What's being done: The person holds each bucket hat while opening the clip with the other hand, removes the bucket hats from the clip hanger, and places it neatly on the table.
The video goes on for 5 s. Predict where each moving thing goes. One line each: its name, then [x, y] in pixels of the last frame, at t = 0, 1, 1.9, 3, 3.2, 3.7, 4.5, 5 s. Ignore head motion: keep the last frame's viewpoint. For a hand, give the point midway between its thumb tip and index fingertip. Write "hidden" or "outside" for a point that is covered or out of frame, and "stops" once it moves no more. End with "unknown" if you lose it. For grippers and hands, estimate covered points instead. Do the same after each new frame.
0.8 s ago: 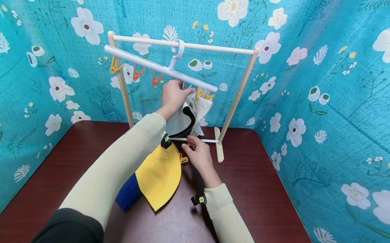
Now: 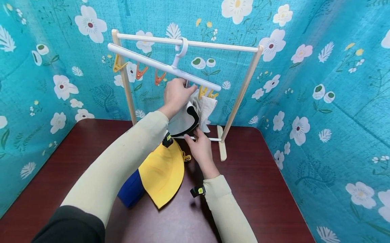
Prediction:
right hand: [194, 131] [192, 121] [195, 123] [195, 124] [196, 125] [196, 126] [198, 129] [200, 131]

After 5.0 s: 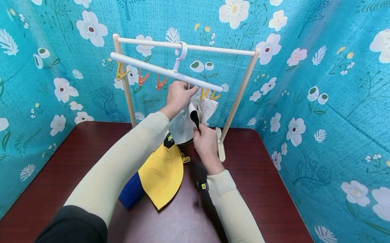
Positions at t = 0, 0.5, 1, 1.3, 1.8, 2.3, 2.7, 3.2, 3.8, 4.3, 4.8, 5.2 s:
light grey bucket hat with black lining: [184, 125] [185, 126] [186, 127] [186, 128] [187, 129] [189, 130] [190, 132] [192, 133] [194, 135] [196, 136] stops
right hand: [199, 132] [200, 133] [202, 135] [202, 136] [205, 137] [206, 138] [208, 139] [211, 141] [214, 143] [217, 145] stops

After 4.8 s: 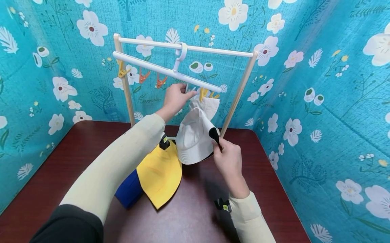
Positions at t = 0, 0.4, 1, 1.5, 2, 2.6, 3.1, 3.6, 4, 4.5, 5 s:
light grey bucket hat with black lining: [196, 136] [197, 137] [199, 138] [200, 138] [203, 139] [205, 140] [206, 140] [208, 142] [208, 142] [207, 137] [203, 137]
left hand: [197, 90] [193, 90] [189, 94] [185, 101] [176, 113] [165, 128] [164, 139] [166, 147] [168, 149] [166, 149] [161, 145]
right hand: [216, 144] [217, 145] [220, 144] [222, 142] [226, 142] [229, 142] [230, 141] [232, 141] [231, 140] [231, 129] [227, 127]

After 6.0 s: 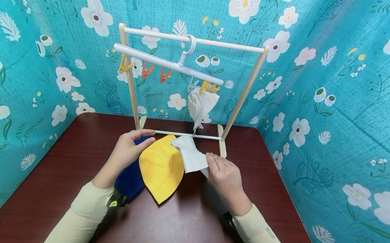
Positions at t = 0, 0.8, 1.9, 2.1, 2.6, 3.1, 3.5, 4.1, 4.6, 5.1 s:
light grey bucket hat with black lining: [192, 155] [195, 162] [192, 156] [192, 157] [194, 160] [194, 162] [194, 163] stops
left hand: [157, 136] [158, 136] [160, 139] [160, 139] [161, 140] [161, 141] [163, 142] stops
right hand: [212, 157] [215, 168] [211, 161] [210, 163] [210, 167] [210, 171] [210, 174] [212, 179] stops

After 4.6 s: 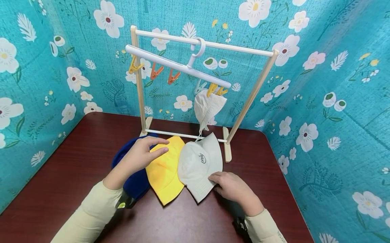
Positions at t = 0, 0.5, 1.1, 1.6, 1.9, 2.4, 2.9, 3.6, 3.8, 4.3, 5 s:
left hand: [172, 146] [171, 145] [172, 145] [172, 145] [172, 146] [174, 148] [185, 146] [200, 131] [204, 126] [211, 116] [218, 104]
right hand: [217, 184] [217, 181] [216, 173] [216, 166] [217, 162] [222, 157] [222, 156] stops

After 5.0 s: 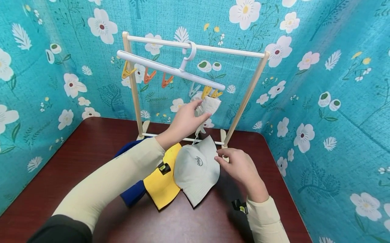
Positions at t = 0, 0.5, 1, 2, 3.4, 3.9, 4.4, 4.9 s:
white clip hanger with colored clips: [172, 71] [172, 71] [173, 71] [173, 71] [175, 72] [181, 74] stops
left hand: [210, 106] [211, 99] [212, 94] [215, 93] [217, 88] [225, 91] [224, 92] [220, 93]
right hand: [219, 157] [219, 150] [216, 140] [211, 127] [208, 126] [211, 127] [208, 128] [212, 129]

